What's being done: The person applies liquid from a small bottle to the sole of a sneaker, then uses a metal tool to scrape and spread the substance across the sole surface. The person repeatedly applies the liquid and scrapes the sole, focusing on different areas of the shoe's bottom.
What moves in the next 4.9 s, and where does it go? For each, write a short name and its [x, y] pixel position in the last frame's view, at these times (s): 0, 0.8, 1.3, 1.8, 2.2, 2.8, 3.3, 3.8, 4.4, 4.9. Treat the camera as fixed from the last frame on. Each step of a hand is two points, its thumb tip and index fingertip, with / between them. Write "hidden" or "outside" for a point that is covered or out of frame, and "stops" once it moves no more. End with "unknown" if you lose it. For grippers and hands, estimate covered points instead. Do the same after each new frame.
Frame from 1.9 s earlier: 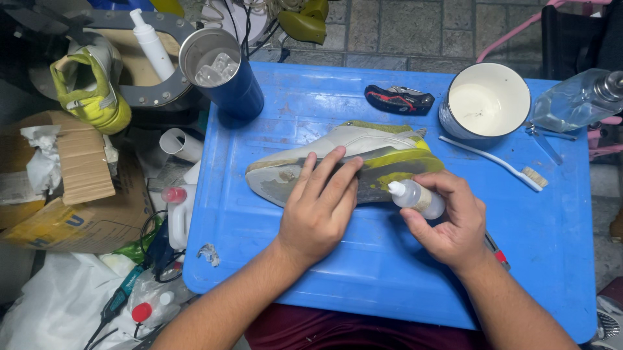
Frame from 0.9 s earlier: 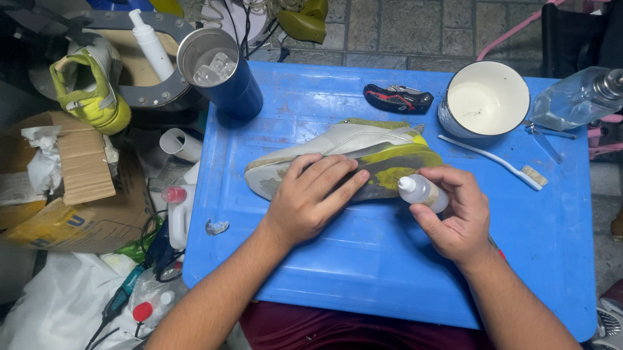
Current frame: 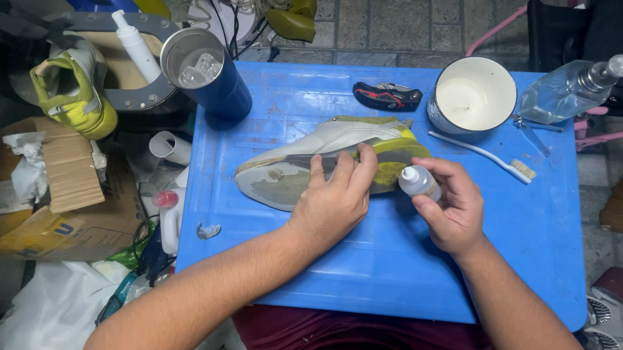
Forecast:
small glue bottle with white nozzle: [420, 184] [420, 186] [417, 186] [428, 190] [435, 205] [428, 209] [424, 212] [416, 216] [408, 219] [403, 224]
left hand: [358, 185]/[351, 161] [345, 192]/[354, 173] [353, 182]/[351, 169] [348, 186]/[347, 176] [351, 197]/[355, 186] [360, 202]/[345, 206] [355, 201]/[344, 199] [356, 195]/[346, 198] [355, 190]/[352, 193] [348, 196]/[341, 190]
right hand: [417, 198]/[422, 162] [410, 200]/[417, 167] [409, 200]/[415, 166] [420, 202]/[432, 167] [419, 223]/[450, 181] [422, 225]/[435, 188] [416, 228]/[431, 190] [403, 234]/[419, 197] [396, 235]/[410, 198] [389, 235]/[416, 202]

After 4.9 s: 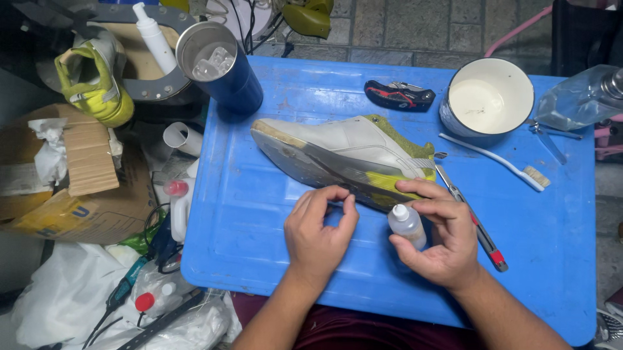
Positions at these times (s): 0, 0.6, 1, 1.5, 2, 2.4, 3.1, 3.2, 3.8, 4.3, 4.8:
grey and yellow sneaker with worn sole: [347, 158] [362, 156] [361, 154] [362, 153] [361, 148] [363, 147] [364, 147] [364, 147] [366, 146] [362, 148] [367, 153]
small glue bottle with white nozzle: [407, 226] [432, 190] [436, 187] [436, 190] [428, 183] [421, 180] [451, 177] [461, 174] [439, 178] [436, 178] [441, 179]
left hand: [352, 196]/[345, 189] [359, 191]/[371, 175] [371, 191]/[376, 172] [375, 184]/[374, 162] [375, 168]/[371, 147] [375, 167]/[371, 149] [367, 169]/[365, 155] [367, 168]/[366, 156] [370, 171]/[376, 158] [374, 168]/[375, 151] [344, 168]/[328, 163]
right hand: [392, 237]/[420, 203] [417, 207]/[445, 173] [421, 203]/[449, 171] [415, 200]/[438, 170] [406, 193]/[427, 164] [400, 192]/[418, 163] [428, 189]/[451, 160] [437, 183]/[462, 156] [417, 191]/[438, 160] [416, 191]/[437, 161] [426, 191]/[445, 159]

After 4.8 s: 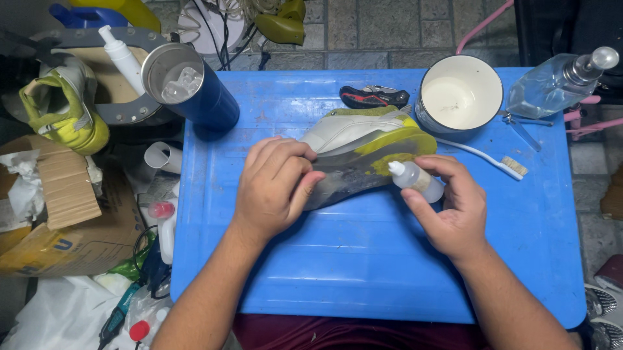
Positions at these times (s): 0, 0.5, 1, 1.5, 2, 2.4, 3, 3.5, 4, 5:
grey and yellow sneaker with worn sole: [345, 159] [347, 157] [349, 155] [347, 153] [348, 155] [348, 152] [351, 155] [348, 152] [349, 145] [348, 155]
small glue bottle with white nozzle: [417, 180] [492, 170] [487, 173] stops
left hand: [323, 175]/[307, 172] [309, 189]/[310, 157] [309, 166]/[312, 149] [301, 159]/[307, 146] [302, 161]/[307, 148] [306, 161]/[311, 146] [311, 164]/[316, 148] [304, 161]/[309, 147] [289, 149]/[300, 145] [302, 217]/[276, 154]
right hand: [405, 191]/[421, 160] [480, 176]/[534, 149] [416, 234]/[423, 213] [340, 230]/[332, 192] [349, 221]/[347, 182] [345, 197]/[345, 184] [348, 191]/[350, 178] [400, 166]/[409, 170] [372, 183]/[409, 131] [382, 171]/[425, 117]

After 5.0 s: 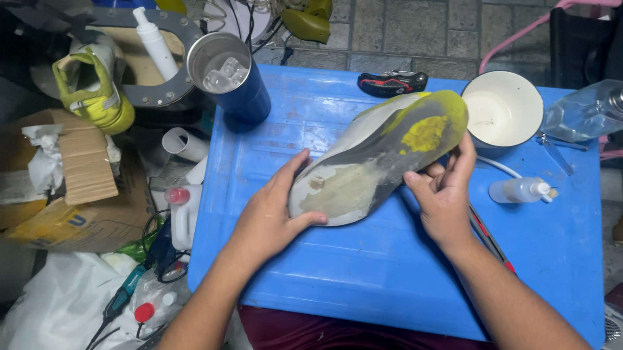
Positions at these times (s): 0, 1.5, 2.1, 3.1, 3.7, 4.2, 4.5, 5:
grey and yellow sneaker with worn sole: [378, 157] [376, 149] [373, 224] [361, 213] [331, 206] [321, 200] [316, 192] [315, 193]
slim red and grey utility knife: [489, 238] [489, 238] [489, 238] [489, 238] [489, 238] [480, 213] [462, 228] [429, 201]
left hand: [327, 216]/[305, 150] [365, 249]/[342, 215] [366, 149]/[364, 134] [419, 181]/[403, 158] [394, 201]/[392, 173] [372, 219]/[392, 168] [360, 205]/[384, 156] [345, 199]/[372, 152]
right hand: [408, 176]/[457, 125] [407, 236]/[418, 173] [448, 250]/[422, 200] [431, 216]/[452, 197] [410, 212]/[415, 203] [457, 230]/[473, 210] [442, 238]/[451, 228] [415, 216]/[422, 200]

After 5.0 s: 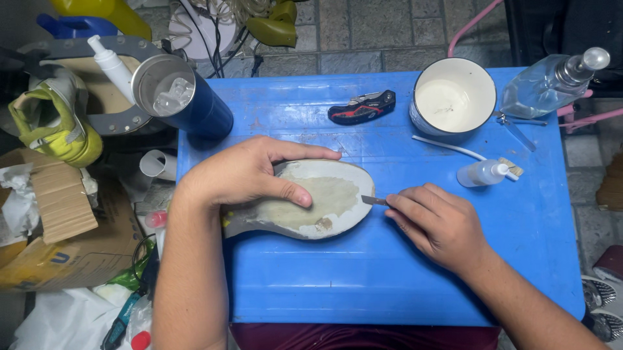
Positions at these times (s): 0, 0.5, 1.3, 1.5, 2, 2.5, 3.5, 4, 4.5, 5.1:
grey and yellow sneaker with worn sole: [282, 204] [275, 206] [275, 209] [275, 209] [277, 211] [281, 217] [276, 225] stops
slim red and grey utility knife: [384, 202] [369, 201] [385, 204] [384, 204] [363, 212] hidden hidden [375, 223] [368, 220] [383, 220]
left hand: [312, 208]/[335, 157] [309, 210]/[334, 160] [307, 215]/[336, 164] [309, 214]/[336, 164] [310, 217]/[340, 168] [316, 222]/[347, 174] [313, 232]/[346, 184] [319, 219]/[346, 177] [318, 217]/[345, 177] [313, 218]/[341, 179]
right hand: [387, 215]/[391, 199] [382, 213]/[382, 198] [386, 218]/[356, 196] [388, 218]/[358, 195] [381, 224]/[364, 201] [388, 230]/[366, 203] [398, 231]/[368, 207] [391, 230]/[383, 209] [384, 230]/[369, 206] [392, 232]/[361, 211]

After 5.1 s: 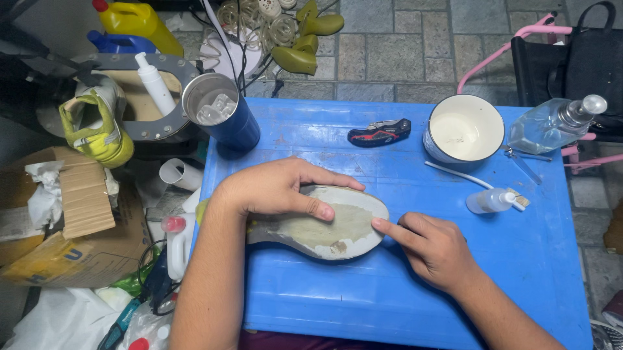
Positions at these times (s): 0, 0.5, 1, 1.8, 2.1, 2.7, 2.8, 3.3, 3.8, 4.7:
grey and yellow sneaker with worn sole: [297, 223] [297, 218] [301, 214] [301, 210] stops
slim red and grey utility knife: [398, 227] [411, 229] [408, 238] [405, 228] stops
left hand: [333, 220]/[359, 187] [336, 214]/[362, 181] [353, 222]/[374, 189] [358, 210]/[374, 181] stops
right hand: [402, 242]/[375, 219] [405, 239]/[378, 215] [389, 250]/[383, 233] [377, 243]/[364, 230] [375, 241]/[365, 228] [378, 239]/[365, 225] [377, 238]/[365, 224] [378, 239]/[368, 225] [378, 238]/[366, 223] [374, 241]/[363, 227]

